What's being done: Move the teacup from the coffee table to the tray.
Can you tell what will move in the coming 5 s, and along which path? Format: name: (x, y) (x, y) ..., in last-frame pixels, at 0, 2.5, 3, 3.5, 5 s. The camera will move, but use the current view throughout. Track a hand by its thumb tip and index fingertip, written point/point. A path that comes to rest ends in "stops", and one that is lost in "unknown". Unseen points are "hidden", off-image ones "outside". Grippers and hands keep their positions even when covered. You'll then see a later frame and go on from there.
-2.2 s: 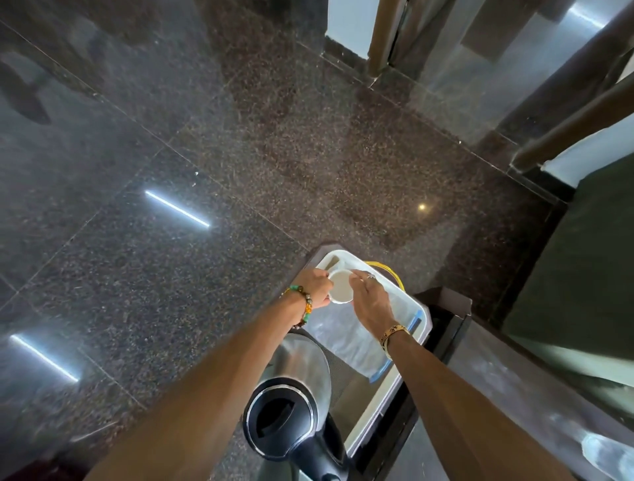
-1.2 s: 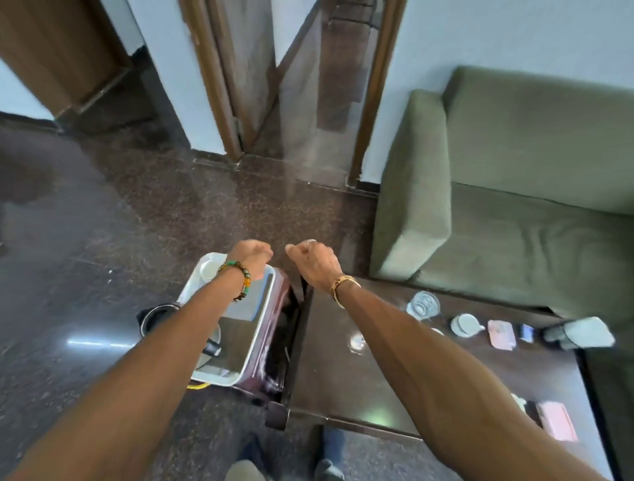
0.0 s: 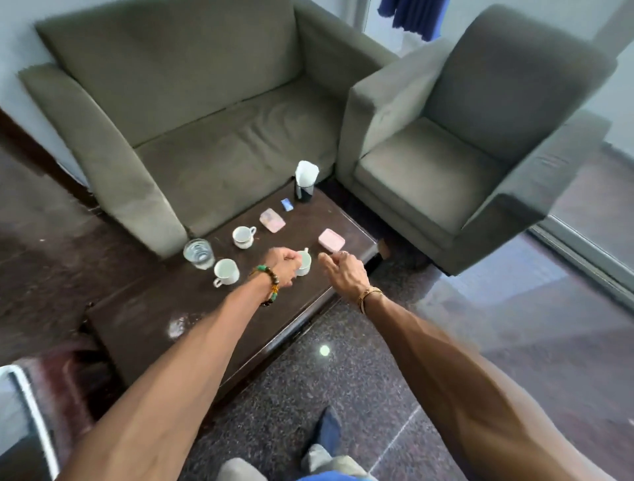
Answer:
pale green teacup: (302, 262) (260, 233) (155, 324) outside outside
left hand: (299, 261)/(303, 261) (249, 229)/(249, 223) (138, 329)/(133, 321) outside outside

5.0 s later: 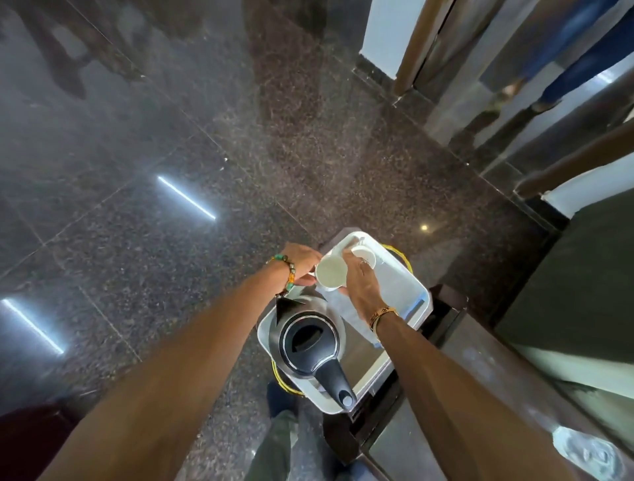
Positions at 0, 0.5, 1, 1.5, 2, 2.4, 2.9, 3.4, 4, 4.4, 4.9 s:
pale green teacup: (331, 272) (330, 284) stops
left hand: (319, 263)/(321, 259) (320, 272)/(320, 269) (319, 259)/(321, 263) (485, 318)/(490, 315) outside outside outside outside outside outside outside
right hand: (345, 255)/(338, 260) (339, 264)/(333, 272) (368, 280)/(363, 291) (534, 374)/(489, 388) outside outside outside outside outside outside outside

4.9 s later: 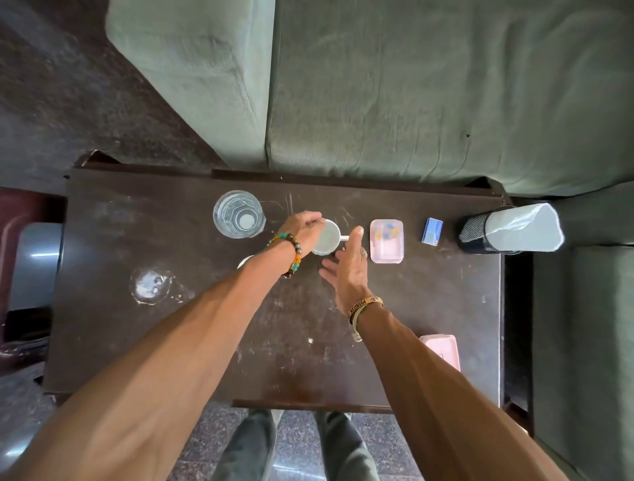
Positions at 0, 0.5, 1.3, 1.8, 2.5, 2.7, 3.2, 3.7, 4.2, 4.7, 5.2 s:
small white teacup: (326, 237) (325, 228) outside outside outside outside outside stops
left hand: (323, 219)/(321, 215) (309, 214)/(313, 209) unknown
right hand: (357, 229)/(339, 241) (365, 197)/(323, 223) unknown

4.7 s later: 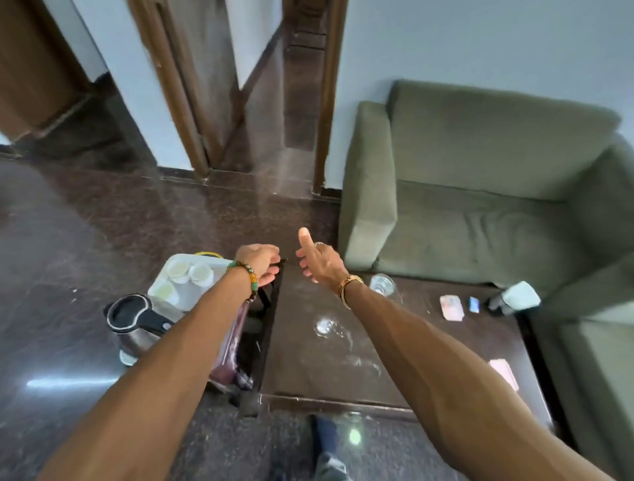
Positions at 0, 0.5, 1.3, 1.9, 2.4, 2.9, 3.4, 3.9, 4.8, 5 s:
pale green teacup: (388, 318) (388, 318) (388, 318) (388, 318) (388, 318) (388, 318) (388, 320) (383, 326) (242, 330) (228, 322)
left hand: (277, 252)/(279, 250) (416, 289)/(420, 288) (552, 355)/(555, 357) (478, 285)/(484, 287) (418, 306)/(423, 302) (396, 320)/(391, 315) (386, 326)/(382, 319) (380, 323)/(376, 321) (227, 332)/(226, 331) (214, 328)/(212, 325)
right hand: (299, 226)/(294, 263) (492, 283)/(450, 299) outside/(583, 367) (536, 274)/(511, 297) (453, 278)/(446, 307) (417, 283)/(415, 304) (397, 308)/(390, 306) (390, 321)/(384, 312) (246, 314)/(243, 328) (232, 306)/(228, 319)

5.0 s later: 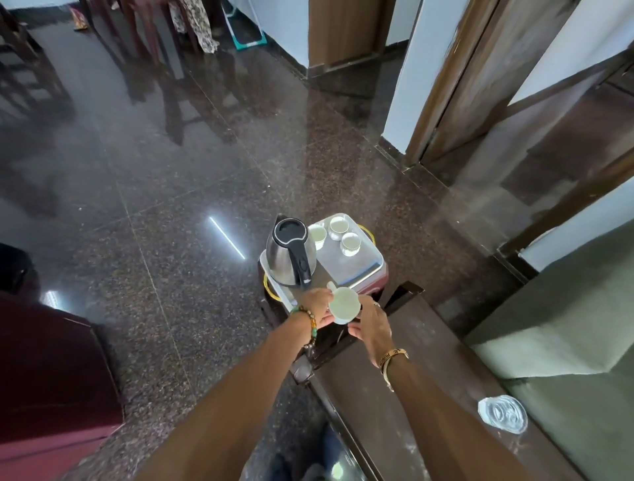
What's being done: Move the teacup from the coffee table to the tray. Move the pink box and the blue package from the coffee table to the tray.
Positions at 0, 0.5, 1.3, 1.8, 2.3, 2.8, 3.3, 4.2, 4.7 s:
pale green teacup: (344, 304) (350, 269) (338, 256) stops
left hand: (332, 300)/(331, 295) (331, 243)/(341, 260) (322, 222)/(331, 242) (329, 229)/(323, 249) (351, 224)/(347, 238) (365, 200)/(356, 216) (469, 270)/(461, 263) outside unknown
right hand: (360, 298)/(348, 305) (360, 260)/(353, 267) (346, 250)/(337, 254) (346, 254)/(338, 261) (369, 229)/(359, 241) (384, 212)/(384, 236) (493, 308)/(529, 315) unknown

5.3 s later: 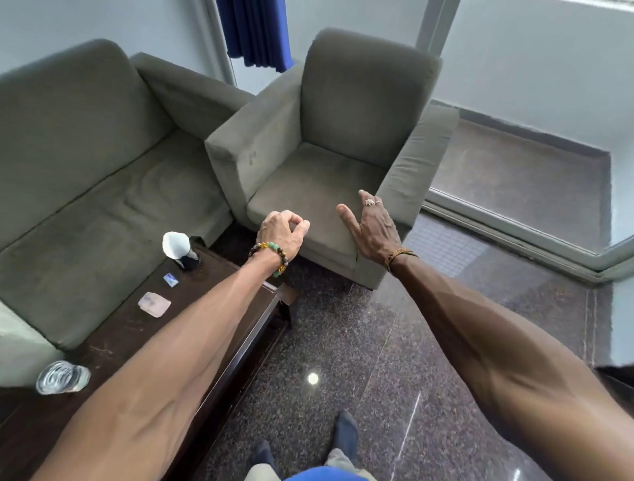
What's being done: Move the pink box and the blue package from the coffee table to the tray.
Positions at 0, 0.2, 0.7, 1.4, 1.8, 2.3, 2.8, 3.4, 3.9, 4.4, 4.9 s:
pink lidded box: (223, 307) (223, 307) (223, 307) (223, 307) (223, 307) (219, 307) (133, 294) outside outside outside outside
left hand: (306, 221)/(300, 226) (288, 210)/(284, 216) (188, 226)/(189, 231) (176, 305)/(177, 310) (206, 309)/(205, 317) (216, 315)/(214, 317) (125, 307)/(120, 308) outside outside outside outside
right hand: (341, 207)/(364, 193) (318, 198)/(338, 185) (217, 205)/(236, 192) (181, 288)/(191, 278) (208, 290)/(218, 284) (217, 297)/(223, 301) (135, 281)/(143, 288) (0, 470)/(21, 471) outside outside outside

